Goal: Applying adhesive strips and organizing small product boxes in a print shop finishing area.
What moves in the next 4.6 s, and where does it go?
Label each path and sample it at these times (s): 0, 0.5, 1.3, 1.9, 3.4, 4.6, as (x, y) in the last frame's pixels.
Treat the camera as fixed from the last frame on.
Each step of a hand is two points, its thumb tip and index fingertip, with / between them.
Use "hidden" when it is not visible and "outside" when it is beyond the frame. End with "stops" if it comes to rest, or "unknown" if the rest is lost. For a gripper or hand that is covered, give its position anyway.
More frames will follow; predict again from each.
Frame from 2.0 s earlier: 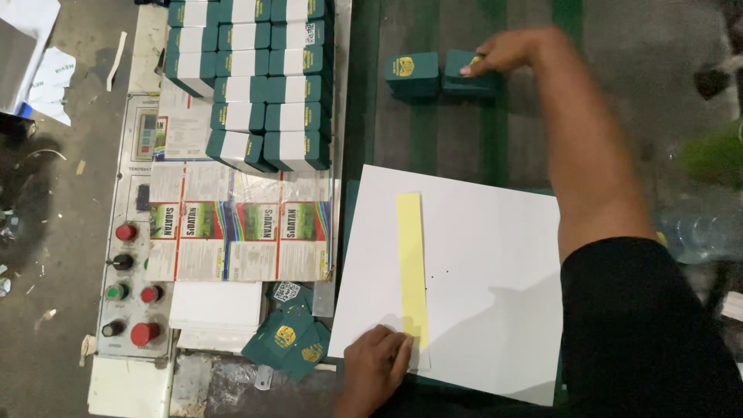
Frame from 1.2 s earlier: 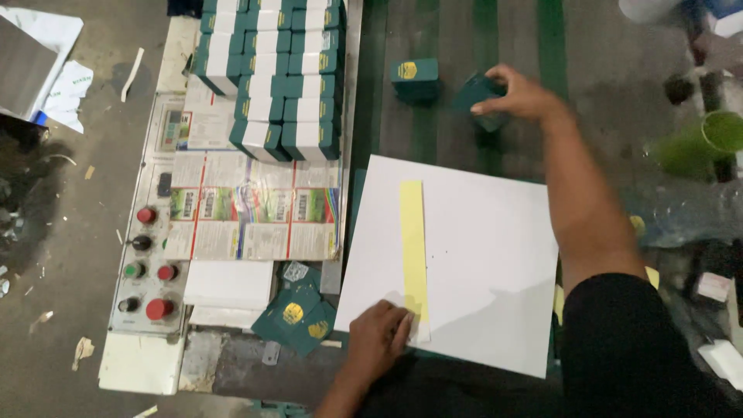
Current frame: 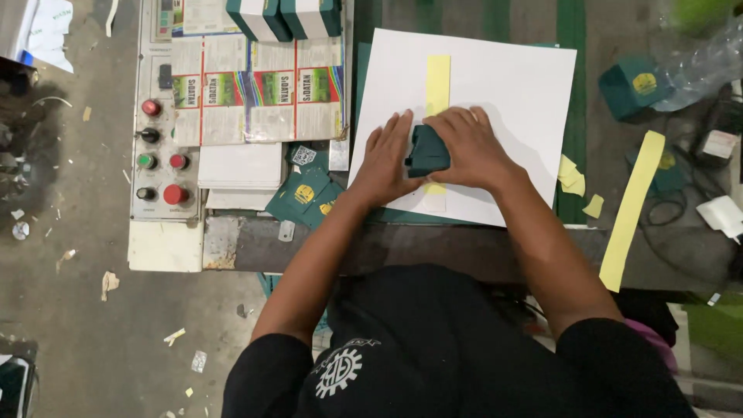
stack of dark green cards: (427, 151) (434, 145) (433, 142) (446, 152) (439, 141) (436, 139)
left hand: (423, 180)/(406, 112) (428, 177)/(403, 112) (426, 176)/(400, 123) (426, 187)/(416, 125) (425, 139)/(394, 124) (426, 135)/(392, 120)
right hand: (432, 182)/(426, 122) (446, 144)/(467, 104) (429, 178)/(466, 113) (446, 190)/(465, 127) (465, 137)/(460, 134) (457, 137)/(457, 135)

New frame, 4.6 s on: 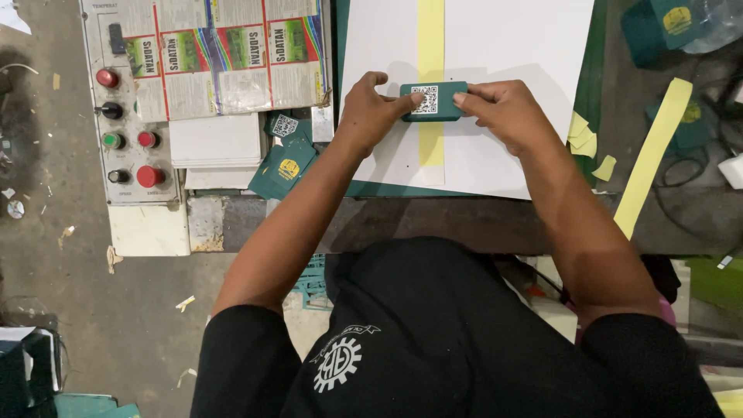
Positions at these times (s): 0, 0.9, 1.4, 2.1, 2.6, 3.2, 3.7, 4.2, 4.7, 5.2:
yellow-backed adhesive strip: (431, 74) (431, 74) (434, 67) (430, 105) (430, 107) (432, 100) (429, 100) stops
left hand: (422, 98)/(383, 79) (423, 122)/(428, 96) (420, 122)/(422, 97) (417, 121)/(413, 99) (410, 124)/(421, 94) (422, 125)/(423, 95) (419, 123)/(420, 94) (418, 123)/(421, 93) (408, 124)/(420, 95) (409, 124)/(406, 80)
right hand: (457, 98)/(458, 94) (465, 44)/(459, 49) (441, 77)/(442, 68) (446, 116)/(433, 114) (442, 129)/(435, 115) (433, 117)/(438, 119) (452, 169)/(433, 159) (429, 124)/(438, 115) (425, 106)/(423, 90) (420, 104)/(430, 52)

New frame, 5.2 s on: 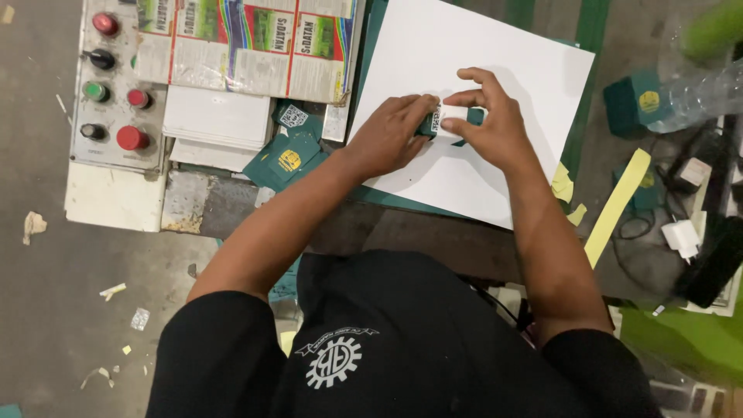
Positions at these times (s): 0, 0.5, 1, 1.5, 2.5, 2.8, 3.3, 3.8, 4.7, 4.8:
stack of dark green cards: (450, 122) (453, 117) (473, 116) (455, 124) (436, 174) (433, 167) (374, 135) outside outside outside
yellow-backed adhesive strip: (452, 122) (453, 116) (469, 119) (456, 131) (437, 173) (435, 167) (381, 136) outside outside outside
left hand: (426, 142)/(434, 101) (434, 139)/(447, 101) (451, 142)/(444, 126) (413, 154)/(409, 143) (417, 198)/(429, 138) (417, 193)/(422, 126) (358, 151)/(346, 100) outside outside outside
right hand: (441, 126)/(460, 81) (489, 73)/(485, 65) (477, 125)/(497, 93) (445, 146)/(480, 94) (431, 202)/(436, 140) (431, 199)/(439, 135) (382, 164)/(410, 71) (371, 136)/(379, 98) (377, 134)/(378, 116) (377, 133)/(378, 115)

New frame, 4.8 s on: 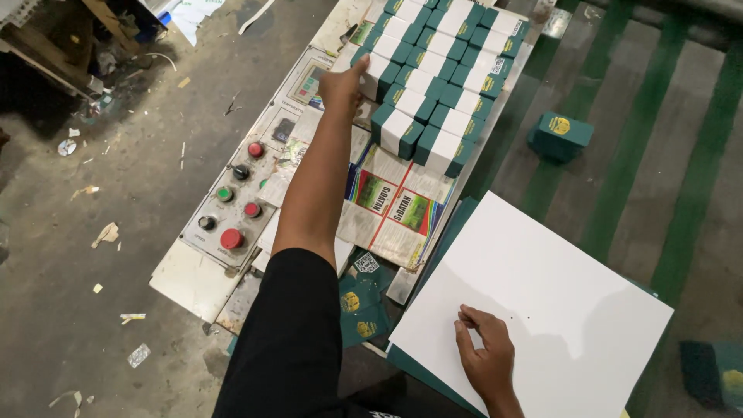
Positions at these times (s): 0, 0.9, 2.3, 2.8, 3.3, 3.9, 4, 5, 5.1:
stack of dark green cards: (371, 72) (389, 61) stops
yellow-backed adhesive strip: (373, 73) (388, 59) stops
yellow-backed adhesive strip: outside outside outside hidden hidden (511, 326) (506, 334) (507, 321) (505, 323)
left hand: (368, 60)/(357, 79) (388, 90)/(361, 72) (452, 404)/(453, 392) outside/(461, 407) outside (479, 404)/(465, 397) (476, 397)/(462, 391) (467, 399)/(459, 394) (467, 403)/(460, 397)

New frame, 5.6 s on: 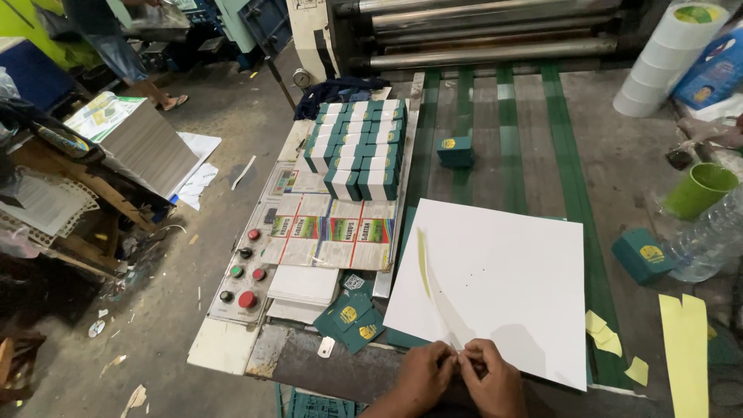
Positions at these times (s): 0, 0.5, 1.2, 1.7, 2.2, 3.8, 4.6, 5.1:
yellow-backed adhesive strip: (433, 295) (431, 298) (430, 293) (430, 294) (423, 300) (479, 315) (482, 314) (489, 311)
left hand: (455, 359)/(451, 358) (463, 366)/(460, 364) (458, 366)/(449, 363) (455, 363)/(453, 357) (453, 365)/(451, 361) (475, 361)/(474, 373) (464, 367)/(465, 378) (465, 369)/(462, 381)

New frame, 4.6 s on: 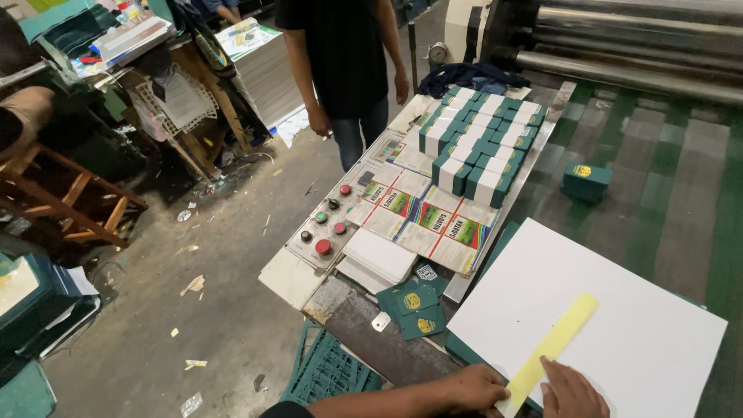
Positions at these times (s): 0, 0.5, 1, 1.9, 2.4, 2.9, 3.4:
left hand: (507, 392)/(504, 403) (505, 394)/(496, 404) (484, 378)/(467, 383) (479, 377)/(461, 379) stops
right hand: (547, 388)/(546, 362) (544, 391)/(538, 370) (544, 388)/(542, 369) (543, 368)/(550, 353) (544, 367)/(553, 352) stops

